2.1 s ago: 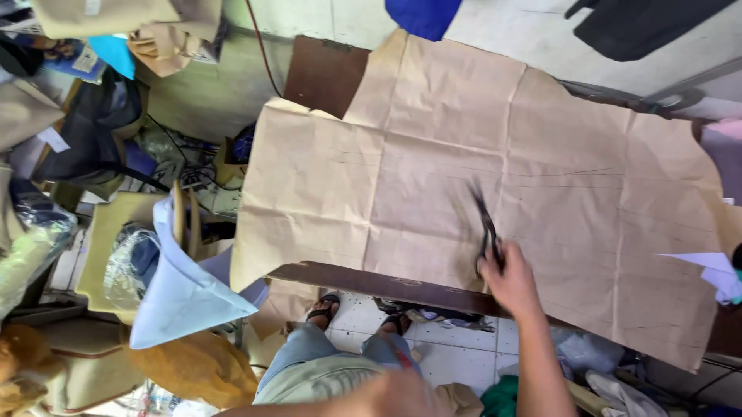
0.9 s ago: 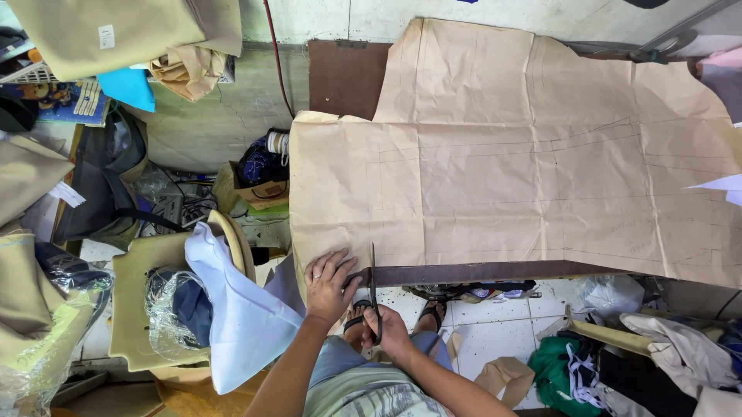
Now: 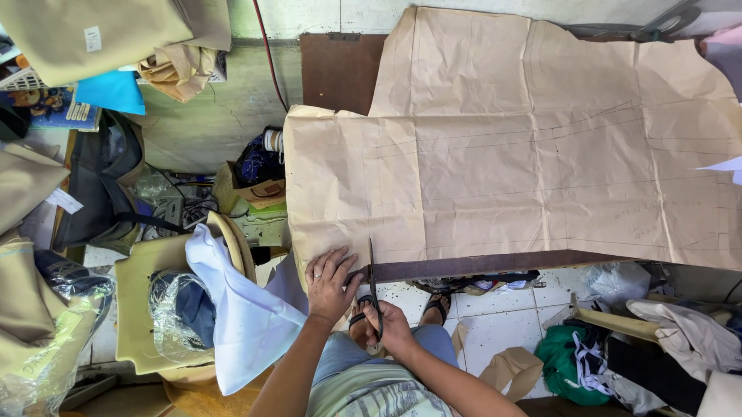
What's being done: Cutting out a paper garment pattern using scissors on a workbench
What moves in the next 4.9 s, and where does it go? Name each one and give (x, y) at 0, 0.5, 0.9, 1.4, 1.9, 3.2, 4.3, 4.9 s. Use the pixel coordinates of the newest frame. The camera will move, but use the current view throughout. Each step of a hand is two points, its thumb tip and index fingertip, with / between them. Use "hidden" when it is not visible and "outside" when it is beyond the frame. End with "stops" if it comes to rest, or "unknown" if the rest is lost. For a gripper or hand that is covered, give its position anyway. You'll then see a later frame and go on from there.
black-handled tailor's scissors: (373, 291) (374, 278) (385, 296) (376, 282) (373, 272) (371, 252) (367, 234) (364, 227)
right hand: (364, 306)/(361, 314) (365, 289)/(369, 310) (378, 307)/(385, 333) (369, 291)/(372, 313) (364, 285)/(371, 306) (359, 269)/(368, 286) (357, 246)/(369, 267) (355, 235)/(361, 260)

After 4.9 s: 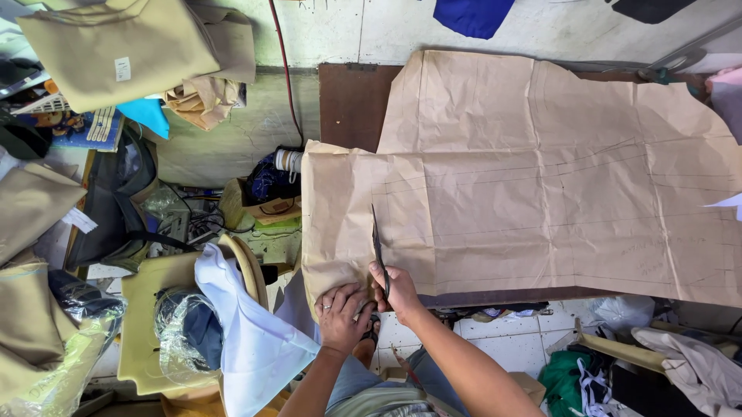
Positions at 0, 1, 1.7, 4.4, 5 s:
black-handled tailor's scissors: (379, 254) (378, 241) (376, 225) (709, 247) (687, 265)
large brown pattern paper: (527, 183) (526, 183) (529, 193) (513, 198) (451, 177)
left hand: (370, 301)/(365, 293) (370, 300)/(366, 290) (370, 301)/(366, 291) (572, 253)/(520, 220) (481, 204)/(473, 146)
right hand: (371, 262)/(375, 286) (366, 250)/(376, 273) (364, 232)/(375, 255) (683, 261)/(691, 272) (679, 290)/(699, 297)

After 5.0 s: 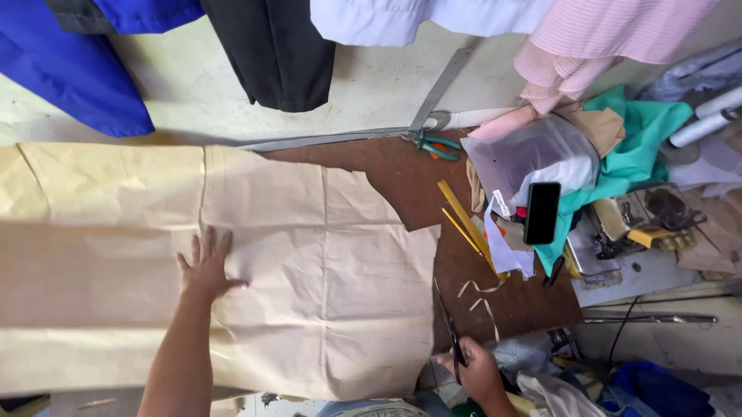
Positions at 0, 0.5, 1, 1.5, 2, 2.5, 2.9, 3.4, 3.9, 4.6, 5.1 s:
black-handled tailor's scissors: (449, 328) (456, 343) (449, 338) (436, 336) (430, 333) (425, 326) (427, 327) (425, 321) (420, 317) (415, 313) (436, 350)
large brown pattern paper: (197, 266) (190, 260) (201, 271) (199, 268) (188, 265) (184, 262) (182, 263) (183, 266) (184, 263) (193, 261) (187, 284)
left hand: (247, 286)/(228, 231) (339, 289)/(311, 259) (403, 313)/(385, 281) (403, 308)/(396, 282) (406, 316)/(396, 281) (402, 317)/(383, 285) (402, 316)/(382, 287) (403, 316)/(382, 289) (403, 316)/(382, 288) (403, 315)/(381, 288) (402, 346)/(384, 321)
right hand: (441, 357)/(458, 364) (451, 361)/(461, 372) (445, 356)/(458, 367) (436, 353)/(445, 367) (432, 349)/(440, 365) (427, 349)/(441, 357) (427, 348)/(448, 354) (425, 339)/(445, 347) (420, 338)/(434, 347) (414, 331)/(433, 339) (438, 371)/(469, 372)

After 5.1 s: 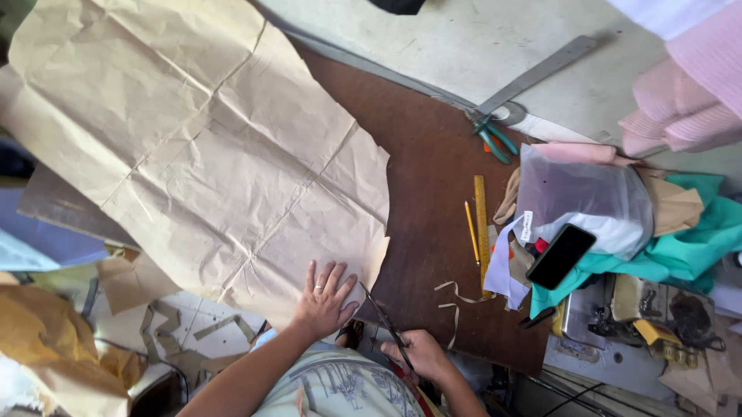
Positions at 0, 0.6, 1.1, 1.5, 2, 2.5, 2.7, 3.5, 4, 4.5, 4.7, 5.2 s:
black-handled tailor's scissors: (387, 323) (397, 297) (394, 308) (390, 302) (388, 299) (386, 299) (384, 296) (365, 283) (361, 277) (351, 270) stops
large brown pattern paper: (191, 139) (198, 158) (199, 164) (189, 165) (189, 164) (185, 167) (185, 169) (189, 165) (179, 167) (171, 163) (173, 160) (167, 173)
left hand: (358, 304)/(354, 274) (358, 315)/(351, 280) (360, 316)/(353, 282) (360, 316)/(357, 282) (360, 316)/(357, 283) (360, 316)/(356, 283) (360, 315)/(356, 283) (360, 316)/(352, 281) (360, 316)/(349, 281) (361, 318)/(347, 280) (338, 290)/(330, 264) (304, 238)/(289, 202)
right hand: (379, 342)/(407, 358) (395, 323)/(420, 325) (391, 323)/(409, 333) (388, 318)/(404, 329) (387, 318)/(401, 323) (386, 320)/(399, 326) (381, 314)/(396, 321) (362, 300)/(382, 309) (370, 297)/(364, 303) (348, 287)/(364, 296) (351, 289)/(360, 295) (368, 291)/(361, 300)

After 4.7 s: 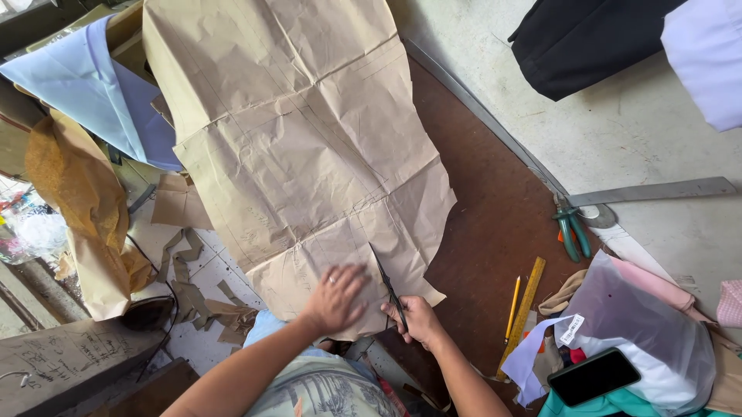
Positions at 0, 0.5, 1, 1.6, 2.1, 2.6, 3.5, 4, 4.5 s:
black-handled tailor's scissors: (390, 288) (388, 287) (386, 280) (384, 272) (381, 269) (387, 276) (435, 276) (442, 303) (431, 339)
large brown pattern paper: (292, 122) (280, 129) (283, 128) (283, 124) (285, 118) (297, 136) hidden hidden hidden
left hand: (370, 300)/(372, 273) (361, 238)/(363, 201) (362, 239)/(363, 199) (363, 240)/(363, 199) (362, 239)/(362, 196) (362, 341)/(359, 278) unknown
right hand: (381, 304)/(385, 314) (395, 315)/(385, 319) (386, 301)/(381, 305) (375, 286)/(378, 297) (388, 295)/(381, 295) (379, 305)/(401, 318) (427, 308)/(443, 298) (414, 314)/(438, 332) (398, 338)/(405, 364)

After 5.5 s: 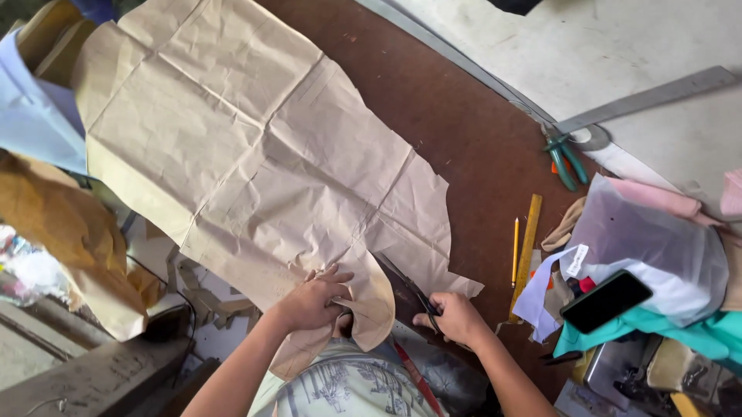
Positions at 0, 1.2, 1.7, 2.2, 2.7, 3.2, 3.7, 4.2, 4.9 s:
black-handled tailor's scissors: (415, 290) (398, 277) (403, 275) (402, 273) (396, 273) (395, 280) hidden hidden hidden
large brown pattern paper: (261, 162) (232, 170) (232, 175) (228, 172) (245, 166) (248, 167) (246, 155) stops
left hand: (337, 307)/(352, 305) (352, 281)/(353, 215) stops
right hand: (411, 318)/(441, 317) (393, 294)/(408, 305) (406, 295)/(416, 302) (407, 297)/(418, 301) (395, 300)/(417, 305) (411, 311)/(404, 317) (393, 312)/(391, 321) (404, 312)/(401, 319) (373, 311)/(368, 316)

